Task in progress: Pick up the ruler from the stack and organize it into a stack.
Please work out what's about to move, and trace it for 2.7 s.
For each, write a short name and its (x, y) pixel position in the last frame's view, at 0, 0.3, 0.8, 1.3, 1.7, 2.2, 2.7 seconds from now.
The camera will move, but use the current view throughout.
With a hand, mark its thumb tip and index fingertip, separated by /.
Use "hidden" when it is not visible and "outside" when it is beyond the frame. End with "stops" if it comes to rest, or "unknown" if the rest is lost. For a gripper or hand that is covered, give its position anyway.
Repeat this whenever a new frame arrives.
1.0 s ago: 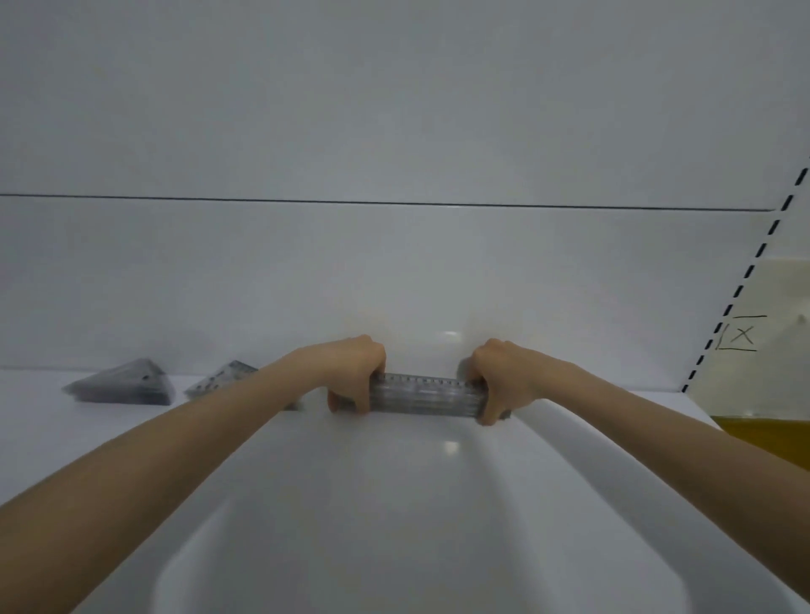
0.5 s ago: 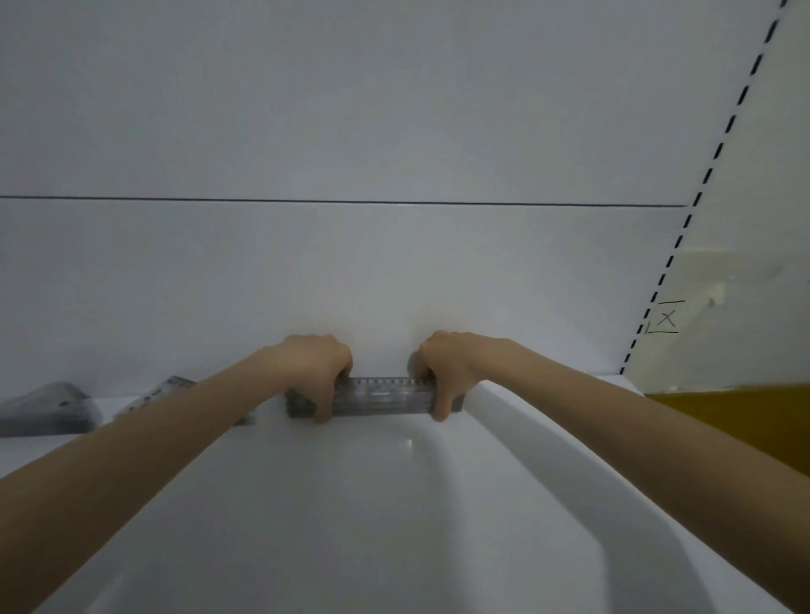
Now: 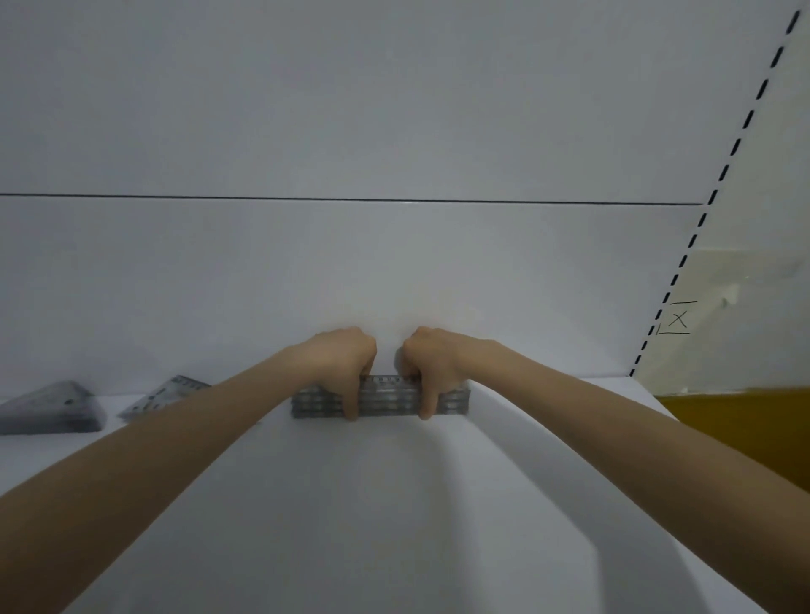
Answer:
left hand: (355, 420)/(349, 391) (353, 422)/(341, 390) (335, 427)/(334, 397) (322, 425)/(331, 400) (304, 423)/(309, 400) (303, 432)/(306, 405) (320, 387)/(321, 351)
right hand: (421, 418)/(423, 386) (435, 418)/(437, 386) (454, 423)/(454, 395) (473, 419)/(469, 403) (459, 413)/(455, 399) (456, 418)/(454, 396) (437, 398)/(439, 365)

